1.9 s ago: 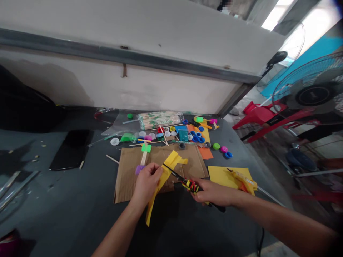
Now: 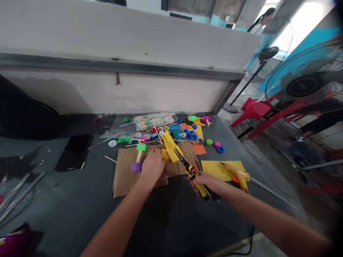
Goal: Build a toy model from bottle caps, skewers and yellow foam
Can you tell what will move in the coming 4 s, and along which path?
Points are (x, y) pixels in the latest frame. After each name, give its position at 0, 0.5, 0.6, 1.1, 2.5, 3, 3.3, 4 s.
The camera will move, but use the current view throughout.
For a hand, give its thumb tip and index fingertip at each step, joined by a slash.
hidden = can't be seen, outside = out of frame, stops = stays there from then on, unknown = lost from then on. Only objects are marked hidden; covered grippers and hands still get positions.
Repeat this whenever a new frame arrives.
yellow and black cutting snips: (191, 171) (179, 168) (174, 167) (182, 163) (181, 188) (180, 183) stops
left hand: (163, 159)/(162, 156) (161, 160)/(161, 163) (162, 161)/(162, 164) (163, 158)/(160, 162) (160, 157)/(160, 163) (163, 158)/(162, 165) stops
right hand: (193, 183)/(191, 179) (176, 179)/(171, 169) (172, 178)/(167, 167) (179, 174)/(173, 165) (178, 200)/(178, 192) (177, 193)/(175, 187) (177, 193)/(175, 186) (175, 190)/(176, 185)

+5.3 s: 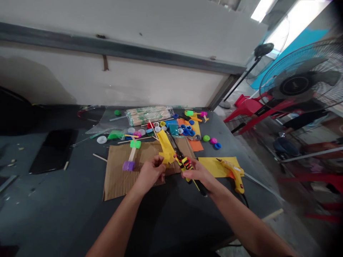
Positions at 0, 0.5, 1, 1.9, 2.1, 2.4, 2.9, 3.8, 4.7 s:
yellow and black cutting snips: (185, 163) (185, 169) (183, 166) (176, 182) (175, 181) (175, 181) (175, 182) (174, 182) (191, 148)
small yellow foam strip: (166, 158) (160, 164) stops
small yellow foam strip: (162, 155) (162, 157) (161, 155) (155, 151) (154, 150) (155, 150) (157, 150) (159, 151) (147, 161)
left hand: (167, 165)/(165, 163) (166, 165)/(163, 166) (166, 157)/(165, 160) (158, 154)/(155, 164) (158, 153)/(155, 163) (158, 154)/(155, 163) (158, 152)/(157, 161) (161, 154)/(158, 163) (156, 154)/(155, 154)
right hand: (182, 174)/(176, 162) (184, 179)/(174, 168) (185, 175)/(174, 165) (175, 196)/(168, 182) (175, 194)/(168, 182) (173, 193)/(168, 183) (170, 192)/(168, 184) (168, 189)/(168, 183) (187, 155)/(195, 148)

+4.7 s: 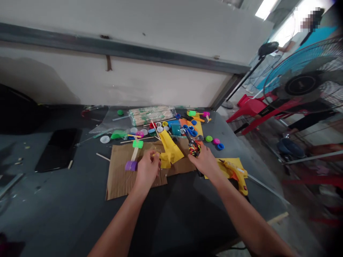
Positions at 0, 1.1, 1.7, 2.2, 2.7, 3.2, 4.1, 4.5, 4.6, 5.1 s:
long yellow foam sheet: (171, 147) (168, 146) (165, 157) (170, 151) (162, 172) (156, 172) stops
left hand: (158, 154)/(158, 154) (159, 152)/(159, 151) (164, 154)/(163, 158) (160, 164)/(165, 158) (151, 182)/(152, 181) (147, 178)/(147, 181) (148, 179)/(147, 183) (148, 179)/(148, 180) (148, 180)/(148, 182) (148, 178)/(146, 183)
right hand: (190, 155)/(197, 148) (172, 141)/(172, 144) (169, 149)/(170, 146) (170, 160)/(168, 160) (169, 174)/(169, 174) (165, 167)/(167, 168) (164, 169)/(167, 168) stops

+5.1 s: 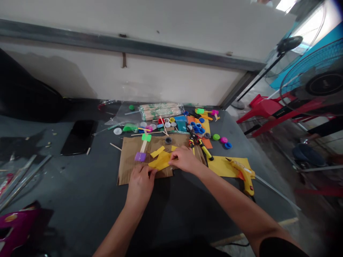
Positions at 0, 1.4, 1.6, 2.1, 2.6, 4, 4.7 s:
long yellow foam sheet: (162, 161) (163, 159) (163, 159) (163, 159) (164, 159) (162, 161) (128, 160)
left hand: (155, 169)/(153, 173) (161, 181)/(163, 169) (163, 180)/(164, 167) (163, 179)/(166, 167) (162, 180)/(166, 166) (156, 165)/(149, 149) (133, 145)/(130, 152)
right hand: (169, 163)/(172, 162) (169, 161)/(173, 159) (170, 160)/(173, 159) (171, 166)/(167, 163) (181, 167)/(174, 158) (164, 163)/(170, 161) (151, 157)/(153, 157)

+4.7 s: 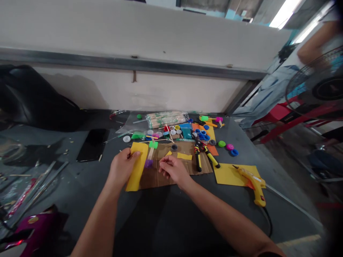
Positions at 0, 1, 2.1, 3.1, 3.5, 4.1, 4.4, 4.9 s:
yellow and black cutting snips: (201, 149) (201, 149) (201, 149) (202, 148) (209, 149) (187, 178) (180, 170) (180, 166)
long yellow foam sheet: (137, 166) (140, 163) (159, 166) (160, 164) (164, 154) (158, 148) (154, 145) (155, 144)
left hand: (142, 152)/(139, 158) (147, 151)/(145, 152) (162, 155)/(159, 152) (164, 159)/(160, 160) (167, 149)/(165, 152) (164, 143)/(161, 145) (158, 141)/(156, 143) (159, 141)/(156, 144)
right hand: (159, 164)/(161, 164) (161, 166)/(160, 165) (164, 159)/(170, 162) (197, 163)/(209, 151) (209, 160)/(215, 146) (189, 192)/(180, 181) (184, 182)/(175, 174) (181, 178)/(175, 170)

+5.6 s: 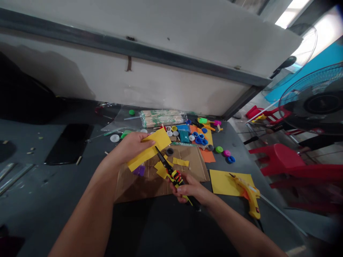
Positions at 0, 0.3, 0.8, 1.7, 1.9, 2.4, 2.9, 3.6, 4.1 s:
yellow and black cutting snips: (175, 178) (175, 178) (180, 184) (203, 149) (198, 155) (190, 163) (175, 178) (176, 174) (177, 174)
long yellow foam sheet: (150, 149) (149, 149) (144, 147) (180, 131) (174, 136) (150, 120) (149, 122) (153, 124) (153, 124)
left hand: (155, 145)/(151, 148) (155, 144)/(150, 148) (150, 142)/(145, 147) (176, 139)/(175, 142) (175, 143)/(175, 145) (157, 129)/(157, 129) (154, 128)/(154, 127) (160, 129)/(159, 129) (157, 128)/(159, 128)
right hand: (176, 193)/(170, 181) (176, 193)/(169, 180) (185, 198)/(174, 184) (213, 159)/(196, 150) (208, 164)/(195, 157) (190, 177)/(180, 160) (175, 194)/(166, 173) (174, 189)/(168, 172) (174, 188)/(168, 172)

